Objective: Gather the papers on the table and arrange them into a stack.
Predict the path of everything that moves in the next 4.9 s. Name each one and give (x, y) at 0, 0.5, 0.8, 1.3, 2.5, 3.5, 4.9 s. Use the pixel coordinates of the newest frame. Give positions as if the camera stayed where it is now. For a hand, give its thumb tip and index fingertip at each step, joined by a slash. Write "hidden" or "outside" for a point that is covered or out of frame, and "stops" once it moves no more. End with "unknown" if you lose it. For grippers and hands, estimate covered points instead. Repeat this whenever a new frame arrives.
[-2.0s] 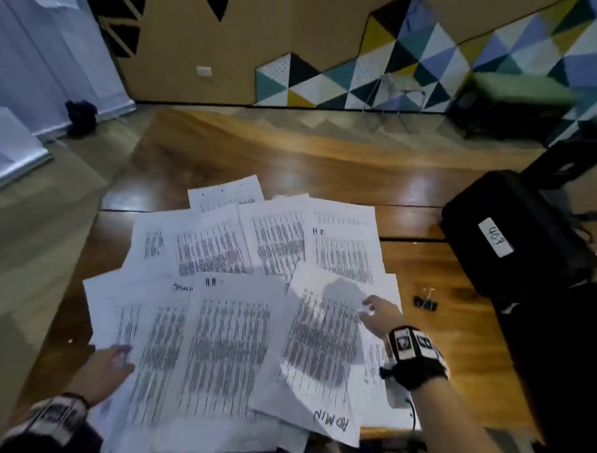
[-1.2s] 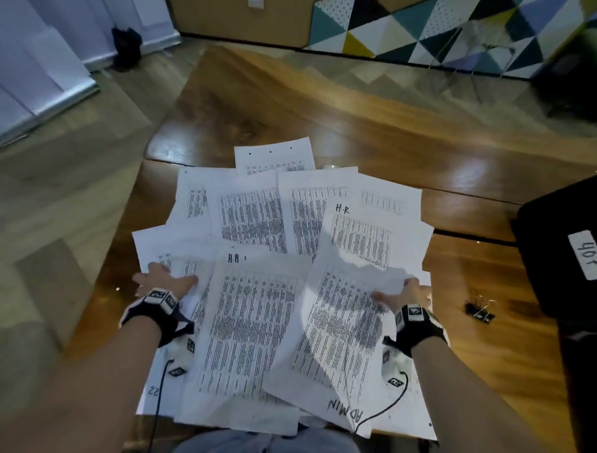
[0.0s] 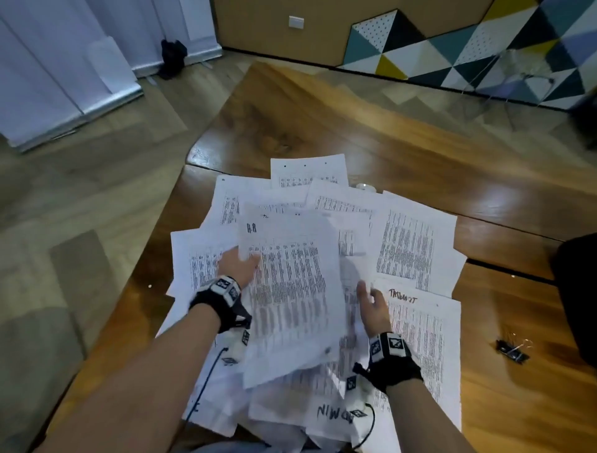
stack of printed papers: (303, 299) (318, 296) (302, 288) (280, 292) (304, 303) (286, 295) (285, 288)
left hand: (259, 254)/(255, 265) (209, 277)/(168, 279) (208, 276)/(195, 273) (216, 266)/(218, 274) (233, 295)/(201, 278) (223, 282)/(211, 284) (224, 253)/(215, 275)
right hand: (362, 272)/(362, 286) (374, 292)/(388, 293) (347, 288)/(375, 283) (320, 296)/(331, 287) (376, 313)/(404, 318) (347, 266)/(343, 259) (332, 276)/(330, 261)

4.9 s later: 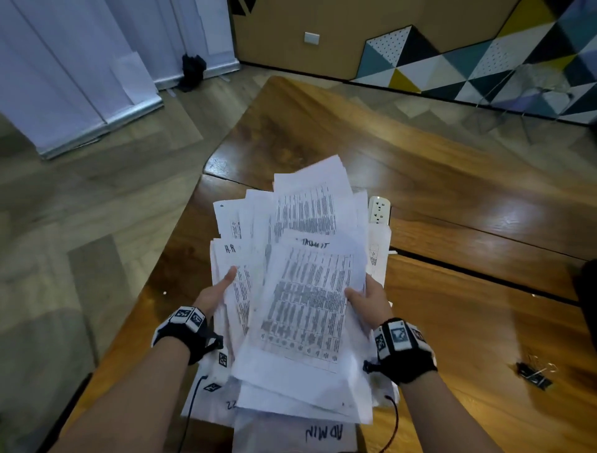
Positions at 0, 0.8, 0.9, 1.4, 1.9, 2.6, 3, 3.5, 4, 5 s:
stack of printed papers: (298, 299) (295, 298) (294, 301) (287, 311) (285, 310) (291, 308) (294, 305) (298, 304) (287, 308) (284, 308)
printed sheets marked ADMIN: hidden (361, 296) (369, 288) (341, 196) (315, 245) (294, 327) (297, 315) (294, 306) (284, 317) (275, 317)
left hand: (239, 262)/(229, 284) (259, 312)/(231, 288) (254, 311)/(233, 290) (240, 315)/(232, 295) (239, 309)/(233, 299) (240, 283)/(234, 289) (249, 293)/(237, 287) (250, 292)/(237, 292) (249, 300)/(233, 296) (235, 291)/(224, 304)
right hand: (346, 289)/(344, 273) (351, 294)/(353, 297) (370, 293)/(368, 294) (414, 229)/(414, 204) (352, 225)/(347, 212) (337, 311)/(341, 291) (333, 314)/(338, 317) (363, 314)/(366, 308) (337, 310)/(345, 319) (393, 308)/(396, 295)

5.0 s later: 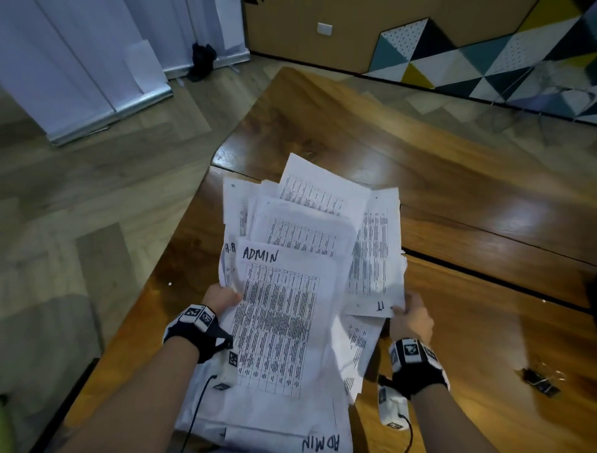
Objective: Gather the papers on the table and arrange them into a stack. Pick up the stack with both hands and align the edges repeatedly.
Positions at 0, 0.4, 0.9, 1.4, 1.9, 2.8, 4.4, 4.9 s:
stack of printed papers: (289, 304) (279, 289) (286, 285) (291, 287) (284, 304) (300, 307) (364, 209) (368, 208)
printed sheets marked ADMIN: (280, 313) (273, 298) (280, 289) (281, 296) (280, 307) (278, 372) hidden hidden
printed sheet marked IT: (373, 252) (374, 285) (379, 278) (366, 275) (400, 286) (310, 291) (357, 255) (340, 273)
left hand: (241, 285)/(229, 298) (230, 282)/(221, 290) (244, 278)/(228, 279) (244, 276)/(234, 285) (248, 283)/(227, 283) (270, 285)/(245, 291) (301, 248)/(313, 222) (278, 200)/(286, 204)
right hand: (400, 308)/(403, 296) (373, 361)/(362, 350) (363, 345)/(364, 329) (357, 348)/(345, 343) (412, 318)/(417, 316) (349, 314)/(398, 322) (399, 267)/(414, 229) unknown

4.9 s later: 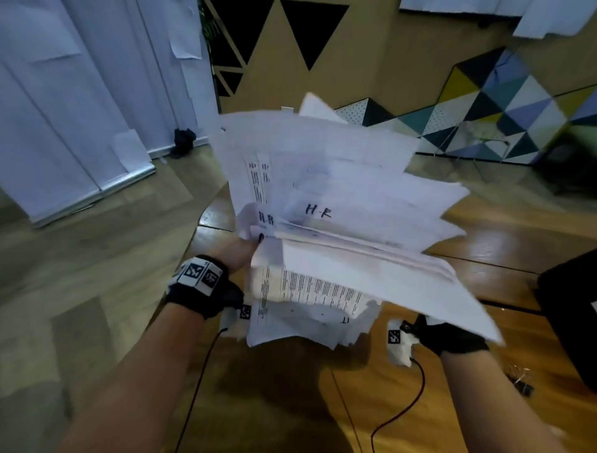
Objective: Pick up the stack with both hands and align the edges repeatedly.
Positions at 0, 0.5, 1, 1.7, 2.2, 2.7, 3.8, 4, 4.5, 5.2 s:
stack of printed papers: (331, 238) (328, 218) (326, 229) (332, 243) (334, 249) (338, 257) (323, 267) (339, 269) (321, 282) (319, 290)
printed sheet marked IT: (317, 294) (328, 258) (326, 263) (327, 271) (328, 276) (335, 280) hidden hidden hidden hidden
left hand: (260, 240)/(267, 242) (285, 229)/(286, 220) (289, 237)/(284, 221) (294, 249)/(287, 237) (301, 231)/(296, 229) (270, 190)/(297, 219) (337, 254)/(314, 224) (333, 277)/(325, 243) (255, 242)/(254, 247) (267, 284)/(264, 275)

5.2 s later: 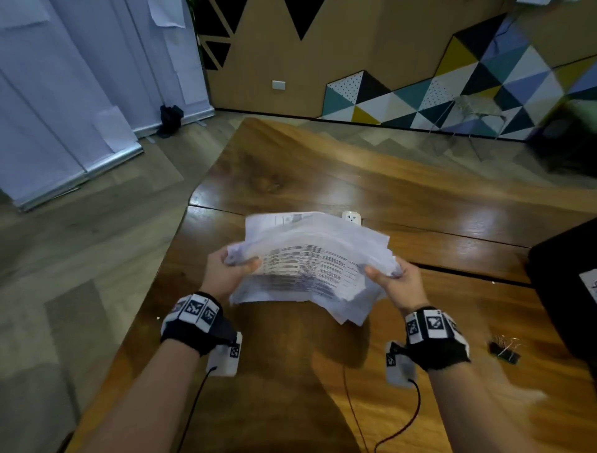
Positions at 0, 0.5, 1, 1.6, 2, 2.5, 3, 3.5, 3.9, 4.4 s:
stack of printed papers: (312, 266) (313, 263) (302, 254) (322, 236) (311, 268) (302, 281) (301, 268) (304, 277) (304, 282) (309, 276)
left hand: (260, 261)/(256, 253) (248, 231)/(254, 235) (233, 235)/(223, 218) (242, 242)/(239, 228) (258, 264)/(254, 251) (243, 268)/(244, 265) (223, 255)/(224, 251) (240, 256)/(238, 257) (226, 242)/(224, 249) (226, 265)/(230, 242)
right hand: (364, 269)/(369, 258) (358, 278)/(364, 265) (361, 255)/(361, 243) (387, 247)/(389, 234) (371, 255)/(387, 223) (371, 285)/(400, 243) (361, 279)/(361, 280) (360, 292)/(362, 277) (350, 296)/(355, 277) (352, 289)/(356, 271)

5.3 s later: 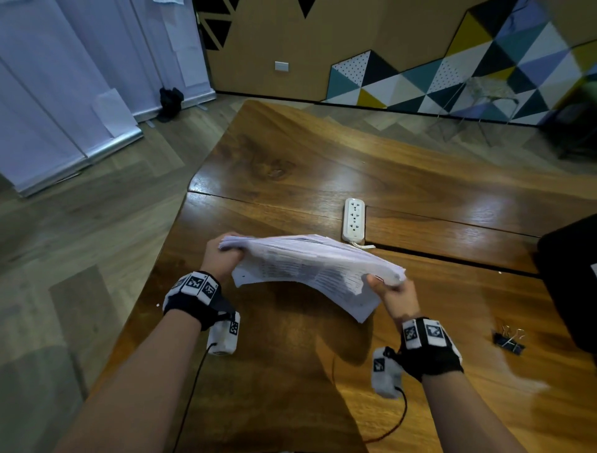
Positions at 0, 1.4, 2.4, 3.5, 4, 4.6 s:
stack of printed papers: (312, 266) (319, 225) (321, 240) (288, 246) (305, 255) (321, 270)
left hand: (241, 251)/(250, 242) (274, 191)/(278, 186) (278, 213)/(297, 185) (231, 204)/(232, 189) (243, 256)/(248, 240) (259, 268)/(264, 274)
right hand: (366, 277)/(375, 258) (354, 215)/(348, 205) (356, 219)/(347, 206) (378, 261)/(382, 260) (370, 257)/(370, 248) (370, 269)/(375, 267)

